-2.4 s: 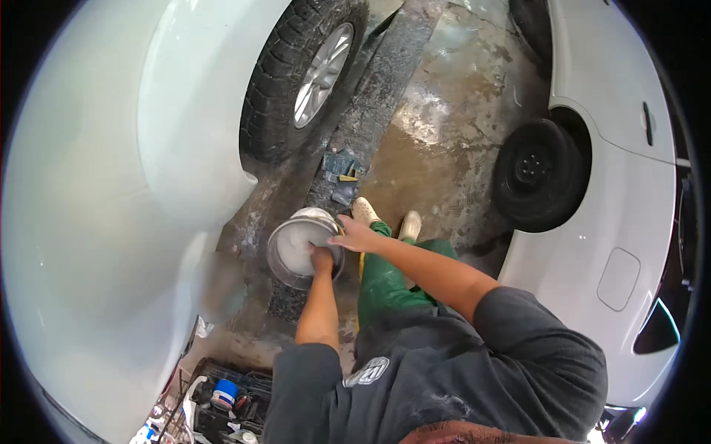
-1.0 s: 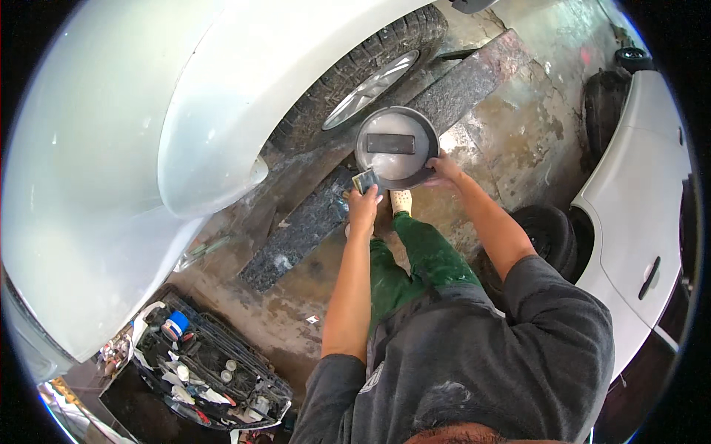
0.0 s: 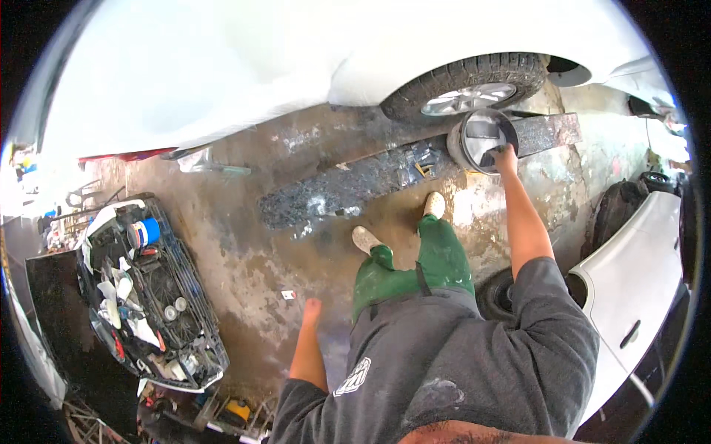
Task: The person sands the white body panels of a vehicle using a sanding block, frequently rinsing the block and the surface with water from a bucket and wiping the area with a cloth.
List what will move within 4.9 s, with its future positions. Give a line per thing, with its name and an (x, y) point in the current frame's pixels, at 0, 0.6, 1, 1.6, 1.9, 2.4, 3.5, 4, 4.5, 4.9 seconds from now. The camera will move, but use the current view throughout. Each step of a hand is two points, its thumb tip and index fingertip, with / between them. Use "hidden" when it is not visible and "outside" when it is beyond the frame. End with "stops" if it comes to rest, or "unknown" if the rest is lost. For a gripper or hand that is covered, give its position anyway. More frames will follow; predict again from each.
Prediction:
small dark sandpaper pad: (499, 150) (524, 166) (558, 113) hidden hidden hidden hidden hidden hidden hidden
left hand: (320, 301)/(320, 301) (228, 218)/(221, 206) unknown
right hand: (492, 150)/(501, 147) (533, 158)/(530, 149) (578, 112)/(567, 104) unknown

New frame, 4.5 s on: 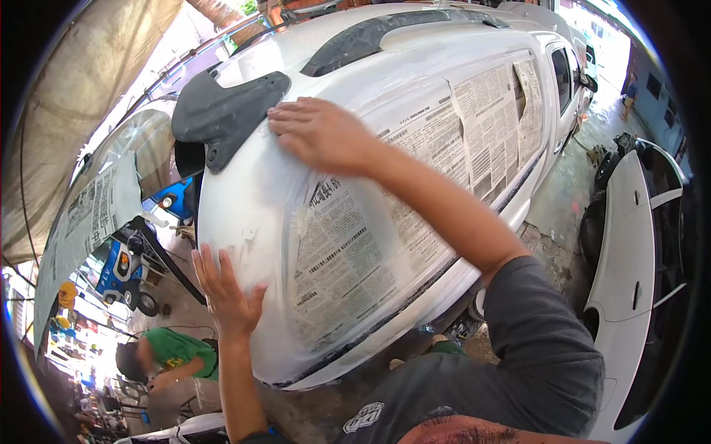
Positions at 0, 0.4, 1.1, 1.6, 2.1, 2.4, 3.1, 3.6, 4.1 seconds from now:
small dark sandpaper pad: (282, 115) (264, 171) (241, 287) (228, 238) (270, 138) (237, 247) (282, 136) (274, 144) (276, 135)
right hand: (295, 133)/(286, 115) (272, 189)/(262, 162) (270, 297)/(250, 286) (392, 292)/(379, 290) (380, 331)/(367, 320) (400, 339)/(384, 328) (441, 114)/(415, 91) (399, 32)/(374, 46) (400, 31)/(377, 45)

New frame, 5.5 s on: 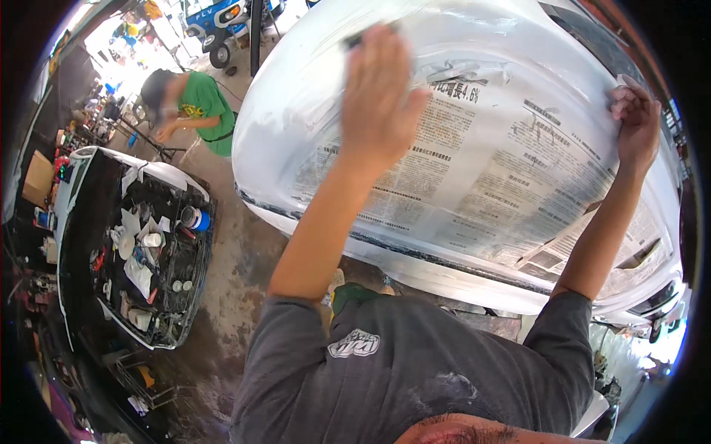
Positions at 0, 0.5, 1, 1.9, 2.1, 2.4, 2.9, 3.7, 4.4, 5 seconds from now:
small dark sandpaper pad: (367, 41) (332, 84) (315, 46) (410, 25) (371, 44) (365, 42) (352, 63) (366, 217) (377, 227) (423, 70)
left hand: (416, 93)/(390, 39) (376, 123)/(357, 79) (351, 92)/(341, 44) (416, 82)/(436, 36) (394, 96)/(415, 43) (388, 96)/(409, 49) (368, 109)/(384, 63) (364, 227)/(376, 197) (366, 222)/(366, 214) (361, 247)/(364, 233)
right hand: (651, 101)/(621, 75) (655, 105)/(624, 77) (650, 103)/(622, 77) (649, 100)/(624, 85) (653, 104)/(629, 90) (656, 109)/(631, 94) (654, 113)/(630, 105) (374, 241)/(387, 223) (392, 233)/(399, 217) (418, 71)/(414, 61)

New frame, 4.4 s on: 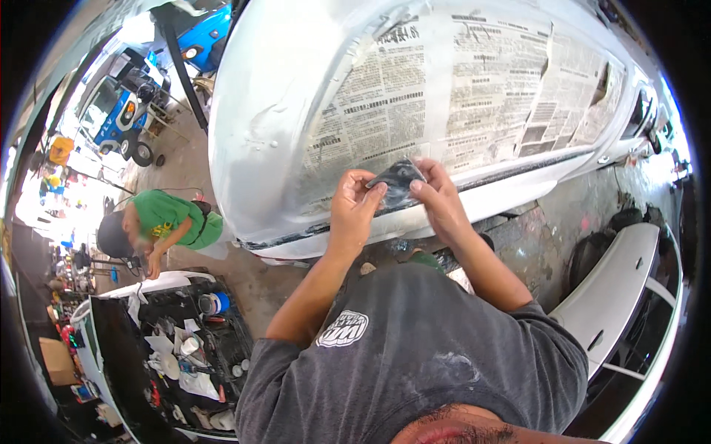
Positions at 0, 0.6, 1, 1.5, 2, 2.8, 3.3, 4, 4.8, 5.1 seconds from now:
small dark sandpaper pad: (397, 185) (368, 30) (361, 14) (356, 20) (344, 33) hidden hidden (354, 14) outside outside
left hand: (385, 188)/(379, 182) (388, 216)/(382, 204) (358, 306)/(357, 307) (368, 308)/(367, 308) (362, 314)/(362, 315) (346, 280)/(344, 280) (352, 297)/(349, 296) (289, 178)/(259, 176) (338, 36)/outside (329, 47)/outside
right hand: (414, 181)/(408, 167) (365, 33)/(357, 27) (363, 17)/(355, 15) (350, 27)/(348, 22) (334, 41)/(333, 34) (281, 159)/(273, 163) (290, 150)/(284, 152) (353, 25)/(347, 14) outside outside

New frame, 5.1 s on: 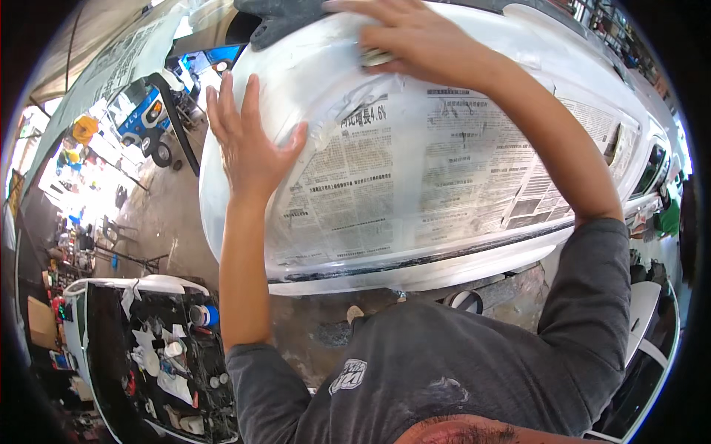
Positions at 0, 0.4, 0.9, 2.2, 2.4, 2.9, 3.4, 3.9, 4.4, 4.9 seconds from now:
small dark sandpaper pad: (377, 57) (365, 62) (448, 50) (450, 343) (448, 353) (457, 336) (456, 314) (461, 316) (466, 317) (470, 317)
left hand: (302, 123)/(257, 75) (308, 110)/(261, 60) (355, 73)/(323, 4) (441, 312)/(443, 303) (412, 308)/(411, 301) (418, 310)/(413, 307) (398, 313)/(392, 312) (397, 315)/(395, 314) (453, 317)/(447, 317) (478, 308)/(471, 317)
right hand: (374, 68)/(375, 54) (375, 69)/(376, 52) (437, 62)/(448, 47) (425, 376)/(431, 377) (441, 354)/(446, 356) (454, 337)/(457, 337) (453, 314)/(455, 313) (450, 316)/(450, 314) (466, 315)/(467, 318) (469, 317)/(476, 314)

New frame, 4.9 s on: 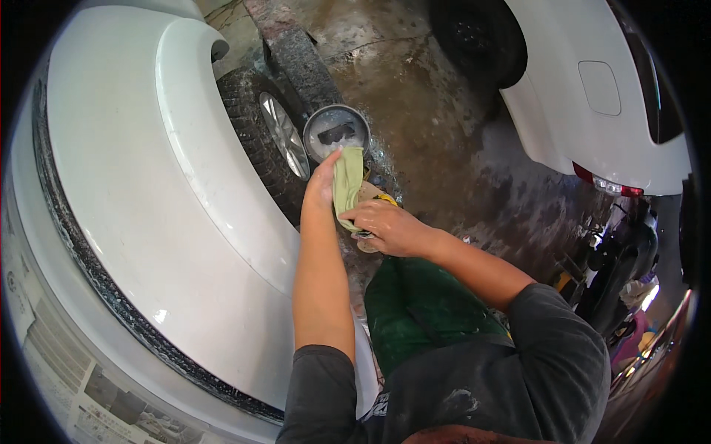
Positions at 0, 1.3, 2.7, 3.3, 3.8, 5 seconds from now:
small dark sandpaper pad: (363, 234) (430, 118) (534, 128) hidden outside (498, 211)
light green cloth: (349, 186) (424, 150) (489, 170) outside outside hidden
left hand: (337, 146)/(356, 153) (456, 168)/(438, 150) (336, 335)/(334, 299) outside outside unknown
right hand: (363, 234)/(354, 220) (420, 123)/(424, 119) (527, 153)/(514, 117) unknown

